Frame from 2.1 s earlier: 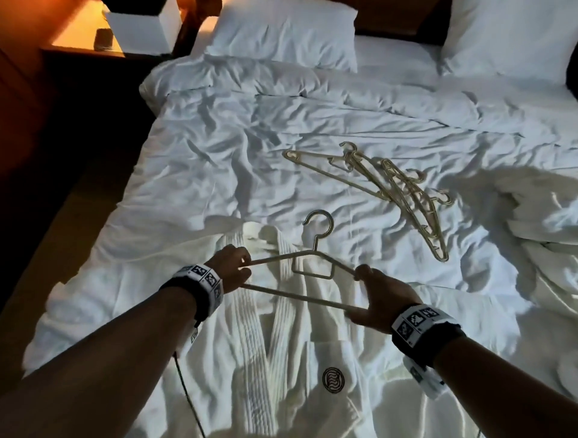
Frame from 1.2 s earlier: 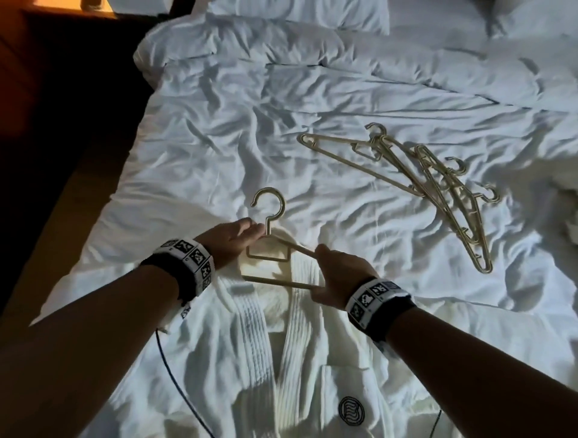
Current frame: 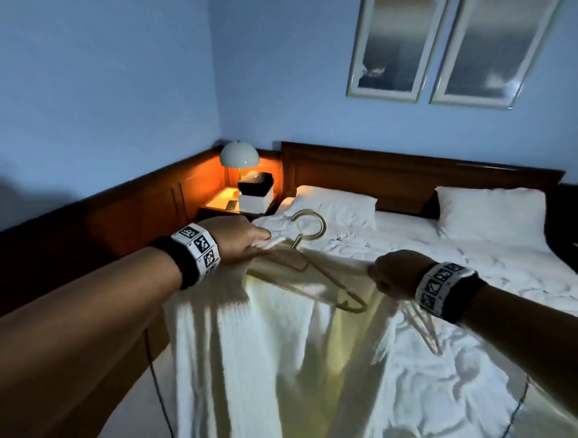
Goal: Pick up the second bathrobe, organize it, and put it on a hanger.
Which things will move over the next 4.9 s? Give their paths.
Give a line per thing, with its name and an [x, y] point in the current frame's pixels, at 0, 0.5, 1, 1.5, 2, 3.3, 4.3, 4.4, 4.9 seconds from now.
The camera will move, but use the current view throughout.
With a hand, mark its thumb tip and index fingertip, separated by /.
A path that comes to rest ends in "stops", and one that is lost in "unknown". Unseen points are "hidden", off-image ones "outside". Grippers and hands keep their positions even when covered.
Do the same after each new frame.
white bathrobe with pocket logo: [280, 357] hidden hidden hidden outside hidden hidden hidden hidden
beige plastic hanger: [291, 260] [323, 59] outside [37, 140] [118, 301] [196, 292] [178, 282] [177, 279] [107, 253]
left hand: [270, 250]/[252, 247] [272, 38]/[210, 47] outside outside/[18, 133] [52, 289]/[82, 256] [43, 185]/[61, 152] [64, 188]/outside [70, 218]/outside [52, 60]/outside
right hand: [374, 280]/[374, 278] [382, 155]/[374, 90] outside [166, 109]/[117, 83] [162, 265]/[146, 253] [251, 236]/[247, 242] [245, 220]/[247, 238] [242, 220]/[243, 234] [195, 182]/[178, 119]

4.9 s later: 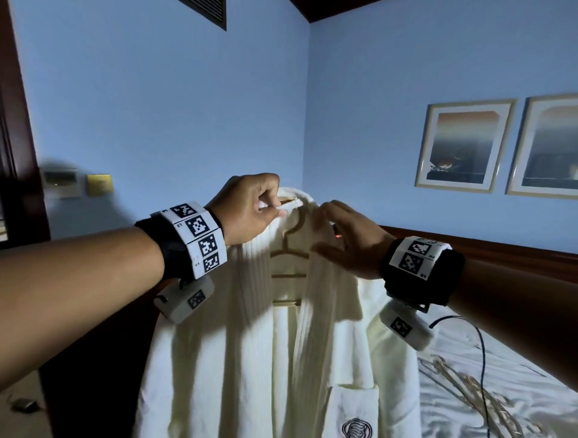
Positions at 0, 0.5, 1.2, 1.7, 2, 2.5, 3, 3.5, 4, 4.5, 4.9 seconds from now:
white bathrobe with pocket logo: [284, 339] [288, 328] [296, 317] [318, 316] [325, 319] [306, 320] [310, 316] [303, 305] [293, 304] [305, 311] [302, 311]
beige plastic hanger: [289, 265] [297, 260] [298, 251] [311, 246] [313, 250] [308, 249] [301, 238] [297, 230] [298, 227] [311, 225] [316, 228]
left hand: [286, 212]/[268, 208] [296, 205]/[281, 199] [300, 194]/[284, 188] [299, 199]/[300, 175] [297, 203]/[298, 180] [295, 197]/[288, 191] [300, 189]/[283, 189] [286, 184]/[278, 178] [291, 178]/[281, 180] [301, 240]/[293, 195] [301, 240]/[295, 203]
right hand: [315, 246]/[314, 227] [298, 234]/[307, 196] [300, 213]/[314, 190] [320, 186]/[318, 174] [327, 187]/[325, 177] [320, 178]/[318, 170] [315, 165]/[313, 159] [314, 209]/[304, 151] [310, 195]/[300, 153] [319, 193]/[306, 153] [325, 199]/[319, 157]

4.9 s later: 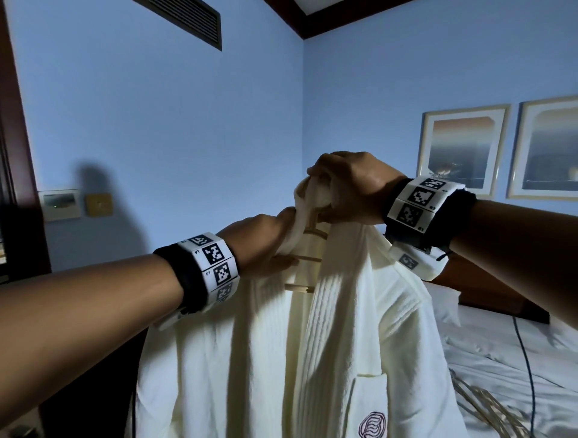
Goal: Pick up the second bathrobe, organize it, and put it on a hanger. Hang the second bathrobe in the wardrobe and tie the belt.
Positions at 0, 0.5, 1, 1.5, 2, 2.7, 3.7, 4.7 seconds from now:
white bathrobe with pocket logo: [298, 334] [288, 329] [258, 332] [175, 339] outside hidden hidden hidden
beige plastic hanger: [311, 246] [301, 248] [259, 229] [175, 222] outside hidden hidden hidden
left hand: [295, 259]/[288, 221] [287, 263]/[288, 196] [244, 242]/[233, 207] [125, 213]/[128, 224] outside unknown
right hand: [318, 217]/[310, 174] [306, 218]/[314, 181] [262, 220]/[278, 204] [196, 221]/[240, 225] [1, 238]/[42, 243] unknown

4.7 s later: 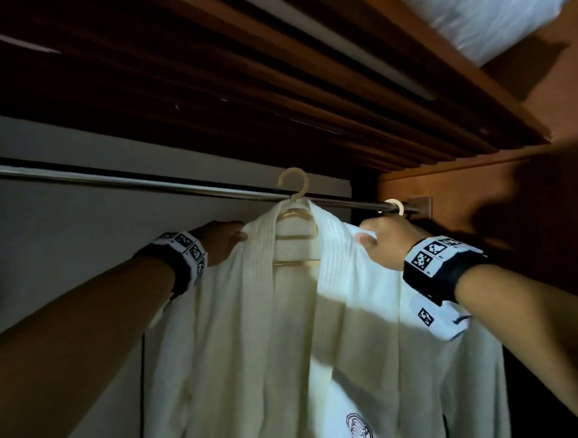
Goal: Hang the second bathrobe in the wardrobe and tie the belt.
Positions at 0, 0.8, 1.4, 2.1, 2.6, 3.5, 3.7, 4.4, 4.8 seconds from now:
white bathrobe with pocket logo: [303, 339] [307, 396] [296, 399] [296, 399] [286, 427] outside outside outside [257, 437]
beige plastic hanger: [296, 226] [298, 246] [294, 267] stops
left hand: [243, 231]/[242, 232] [253, 286]/[240, 253] [258, 361]/[233, 332] outside outside outside outside outside outside
right hand: [361, 234]/[371, 244] [366, 278]/[372, 258] [385, 339]/[358, 301] outside outside outside outside outside outside

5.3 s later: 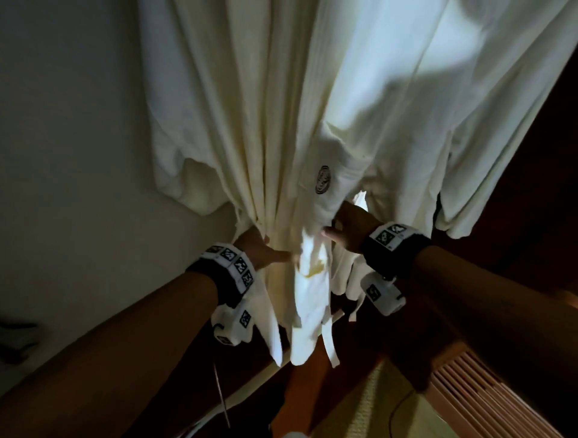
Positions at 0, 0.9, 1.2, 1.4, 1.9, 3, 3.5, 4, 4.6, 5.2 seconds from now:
white bathrobe with pocket logo: [284, 163] [313, 160] [324, 164] [328, 175] [345, 192] [321, 209] [307, 193] [279, 193] [288, 208] [303, 210]
white bathrobe belt: [259, 298] [339, 258] [353, 260] [377, 257] [391, 278] [303, 330] [309, 298] [278, 297] [290, 298] [299, 306]
left hand: [296, 254]/[267, 234] [304, 229]/[289, 230] [306, 228]/[295, 237] [321, 238]/[291, 237] [242, 273]/[263, 263] [296, 354]/[302, 355] [299, 338]/[294, 320] [258, 321]/[266, 299] [277, 342]/[282, 310] [290, 346]/[292, 324]
right hand: [326, 228]/[320, 211] [344, 249]/[356, 262] [359, 285]/[369, 282] [385, 260]/[392, 250] [426, 318]/[395, 274] [309, 355]/[336, 359] [300, 376]/[322, 344] [392, 364]/[379, 354] [280, 370]/[298, 357] [360, 417]/[382, 421]

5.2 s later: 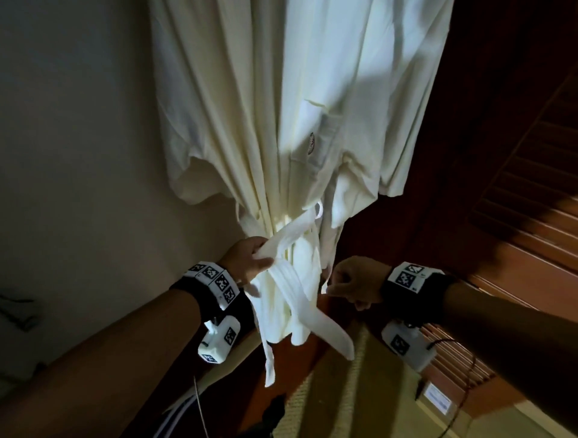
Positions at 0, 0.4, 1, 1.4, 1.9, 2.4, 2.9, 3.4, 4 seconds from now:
white bathrobe with pocket logo: [275, 163] [272, 165] [269, 167] [273, 165] [271, 168] [272, 162] [267, 159] [272, 148] [272, 109]
white bathrobe belt: [278, 251] [285, 246] [269, 257] [271, 243] [268, 240] [273, 228] [275, 226] [272, 201] [272, 201]
left hand: [274, 262]/[274, 248] [283, 259]/[286, 248] [263, 263]/[265, 256] [274, 279]/[275, 279] [253, 249]/[258, 251] [258, 239]/[265, 246] [212, 212]/[210, 216] [222, 222]/[217, 223] outside
right hand: [325, 289]/[340, 294] [289, 289]/[288, 271] [329, 290]/[330, 294] [281, 228]/[273, 221] [287, 255]/[304, 238] [263, 250]/[276, 233] [344, 233]/[346, 241] [315, 236]/[318, 237] outside

